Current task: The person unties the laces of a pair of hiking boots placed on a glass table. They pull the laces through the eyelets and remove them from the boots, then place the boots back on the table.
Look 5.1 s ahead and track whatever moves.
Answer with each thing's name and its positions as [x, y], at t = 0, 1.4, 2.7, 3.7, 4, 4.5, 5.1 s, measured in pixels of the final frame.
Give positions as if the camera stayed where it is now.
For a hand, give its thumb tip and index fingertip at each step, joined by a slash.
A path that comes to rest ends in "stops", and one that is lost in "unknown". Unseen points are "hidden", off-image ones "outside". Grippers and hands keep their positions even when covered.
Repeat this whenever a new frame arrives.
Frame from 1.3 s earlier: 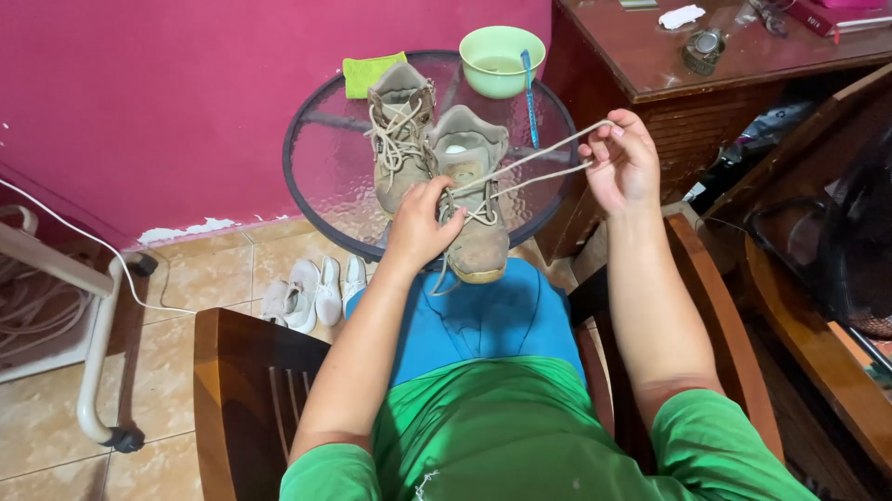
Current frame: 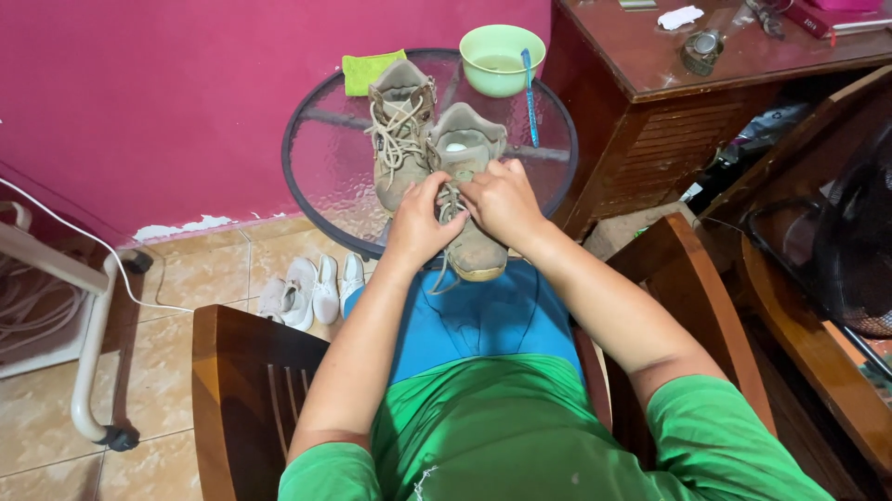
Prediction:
beige shoelace: [452, 216] [457, 213] [489, 199] [451, 218] [452, 226] [467, 212] [473, 207]
left hand: [465, 218]/[451, 178] [460, 221]/[457, 187] [472, 216]/[465, 205] [414, 234]/[423, 247] [437, 240]/[440, 232] [477, 226]/[475, 219] [463, 225]/[467, 224]
right hand: [463, 197]/[465, 195] [470, 215]/[469, 210] [517, 190]/[508, 185] [477, 213]/[479, 207] [475, 210]/[476, 210] [477, 216]/[471, 211] [486, 212]/[490, 196]

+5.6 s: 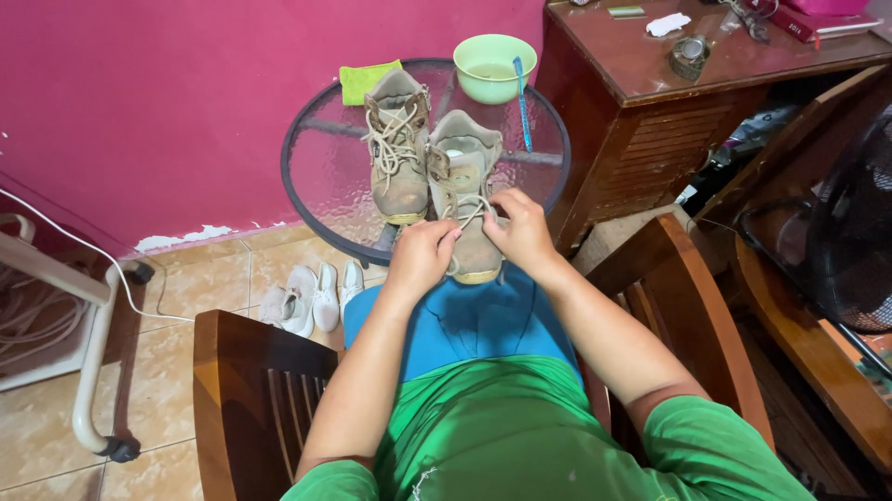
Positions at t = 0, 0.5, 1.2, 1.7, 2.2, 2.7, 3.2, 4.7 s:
beige shoelace: [467, 210] [453, 216] [486, 201] [468, 209] [454, 231] [454, 224] [446, 226] [494, 211]
left hand: [456, 233]/[464, 233] [366, 251]/[367, 264] [486, 218]/[472, 208] [459, 246]/[457, 252] [449, 236]/[441, 206] [465, 222]/[452, 188] [460, 226]/[447, 189] [465, 224]/[447, 182]
right hand: [486, 213]/[486, 202] [497, 204]/[498, 193] [495, 204]/[499, 193] [499, 203]/[503, 192] [486, 205]/[486, 185] [484, 177]/[494, 182] [458, 210]/[458, 203] [519, 219]/[521, 188]

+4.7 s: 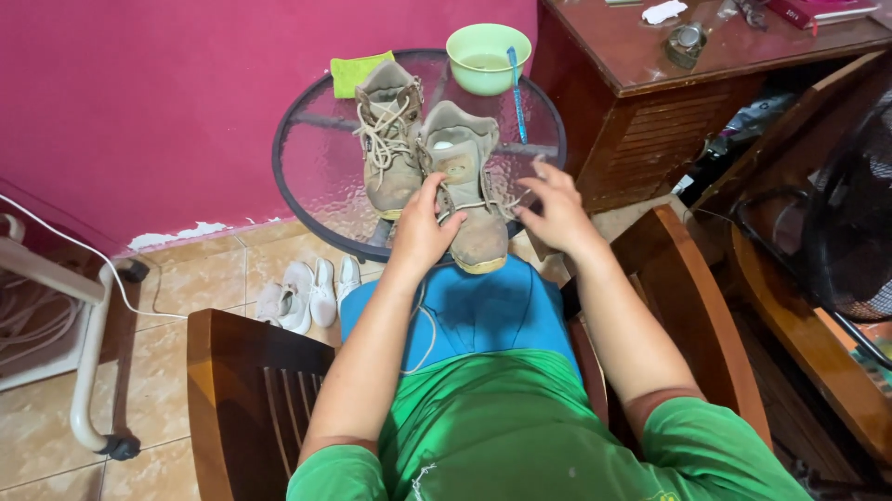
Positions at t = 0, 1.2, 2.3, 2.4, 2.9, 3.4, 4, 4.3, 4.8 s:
beige shoelace: [491, 205] [573, 170] [577, 150] [586, 142] [550, 112] [515, 84] [508, 137] stops
right hand: [517, 212]/[518, 180] [718, 134]/[708, 126] [635, 94]/[632, 92] [642, 74]/[637, 74] unknown

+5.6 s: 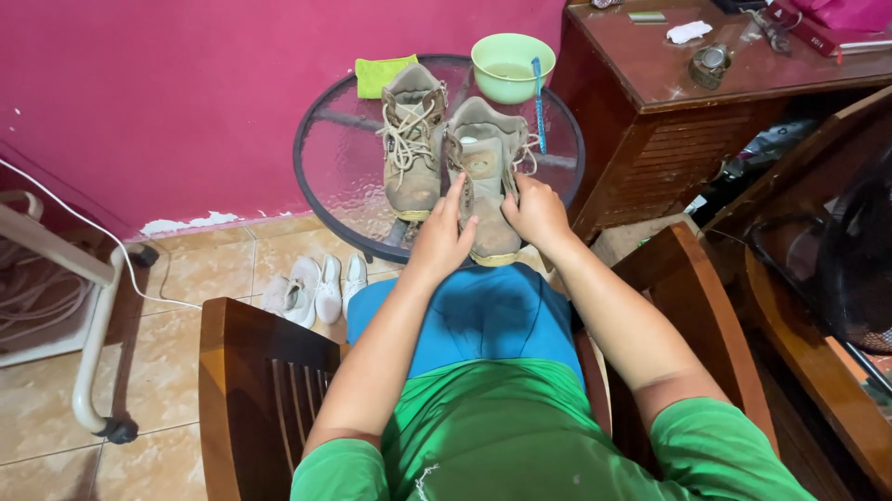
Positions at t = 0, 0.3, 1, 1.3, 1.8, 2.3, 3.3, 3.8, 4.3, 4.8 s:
tan hiking boot: [486, 181] [486, 180] [484, 178] [485, 178] [488, 166] [489, 166] [482, 153] stops
tan hiking boot: [413, 142] [414, 141] [411, 145] [409, 156] [409, 167] [415, 173] [419, 172] [419, 169] [414, 168] [420, 177]
beige shoelace: [408, 138] [408, 138] [408, 138] [408, 138] [408, 138] [408, 138] [402, 150] [391, 146] [389, 164] [400, 175]
left hand: [473, 220]/[463, 174] [443, 215]/[430, 185] [436, 225]/[420, 191] [429, 238]/[415, 203] [441, 253]/[425, 217] [459, 251]/[440, 220] [392, 233]/[393, 199] [382, 202]/[379, 180] [384, 203]/[389, 194] [407, 213]/[413, 202]
right hand: [507, 197]/[512, 178] [509, 195]/[512, 176] [507, 194]/[511, 174] [508, 194]/[512, 174] [510, 180]/[515, 163] [511, 176]/[512, 158] [403, 190]/[421, 184] [413, 186]/[408, 184] [423, 198]/[418, 195] [436, 269]/[428, 235]

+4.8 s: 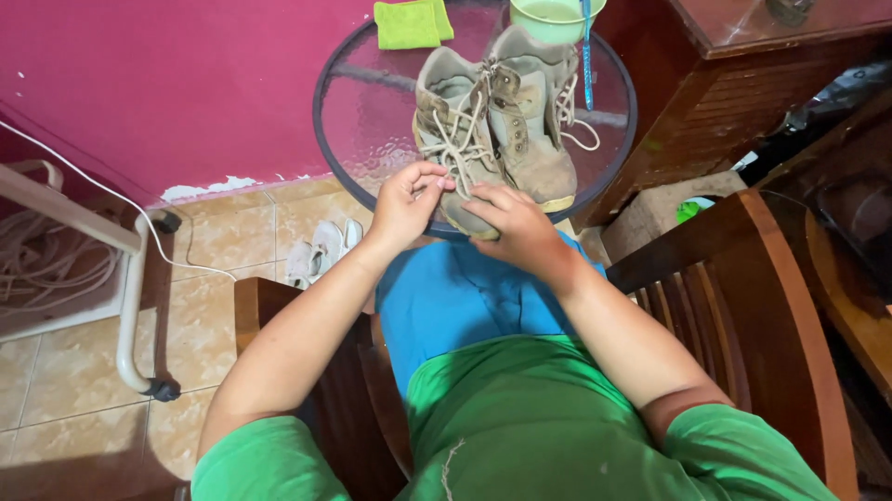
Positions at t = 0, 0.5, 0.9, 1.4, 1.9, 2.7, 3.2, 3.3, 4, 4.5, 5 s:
tan hiking boot: [457, 142] [476, 160] [476, 165] [475, 170] [475, 173] [477, 171] [479, 169] [479, 169] [479, 169] [473, 166] [470, 167]
beige shoelace: [454, 150] [473, 167] [471, 168] [462, 183] [452, 193] [466, 193] [499, 178] [498, 179] [512, 175] [479, 200] [461, 192]
left hand: [442, 182]/[449, 170] [443, 185]/[457, 179] [439, 187]/[449, 180] [422, 177]/[433, 170] [403, 172]/[418, 162] [409, 175]/[418, 164] [342, 158]/[345, 139] [328, 158]/[325, 140] [385, 212]/[407, 217] [444, 215]/[463, 165] [444, 214]/[454, 170]
right hand: [473, 242]/[466, 206] [473, 260]/[472, 218] [464, 184]/[474, 165] [481, 169]/[474, 167] [481, 175]/[477, 167] [485, 175]/[484, 178] [530, 164]/[525, 170] [527, 165]/[522, 168] [576, 164]/[573, 182] [470, 310]/[473, 308] [487, 166]/[474, 147]

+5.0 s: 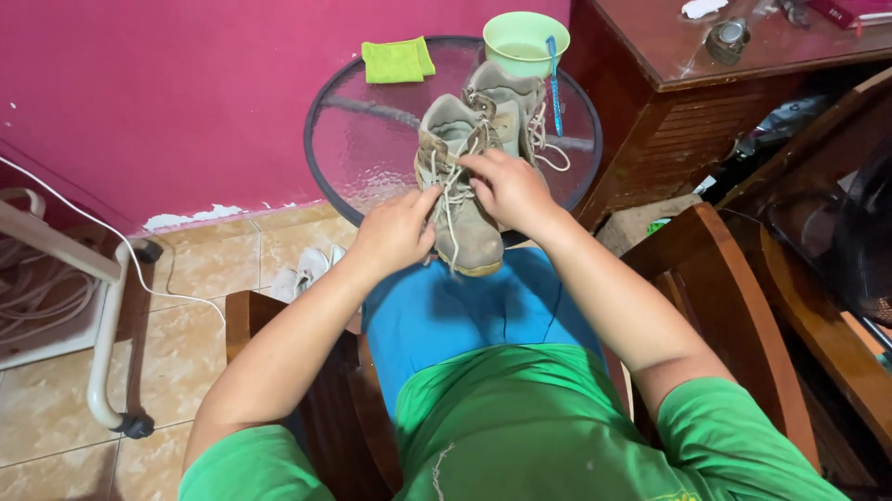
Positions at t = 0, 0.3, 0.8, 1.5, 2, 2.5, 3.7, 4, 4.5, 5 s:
beige shoelace: [453, 188] [453, 197] [454, 177] [450, 187] [453, 176] [474, 155] [485, 182] [476, 187] [461, 196] [477, 189]
left hand: [433, 228]/[442, 187] [430, 232]/[430, 213] [406, 210]/[405, 222] [395, 213]/[401, 186] [422, 226]/[435, 191] [454, 170]/[452, 140] [453, 191]/[449, 180] [458, 203]/[448, 196] [441, 205]/[438, 202] [437, 203]/[452, 202]
right hand: [473, 183]/[460, 165] [474, 179]/[477, 173] [538, 126]/[537, 128] [541, 130]/[548, 107] [448, 158]/[440, 146] [507, 136]/[501, 121] [542, 196]/[514, 166] [510, 201]/[480, 183] [467, 204]/[461, 193] [436, 239]/[436, 240]

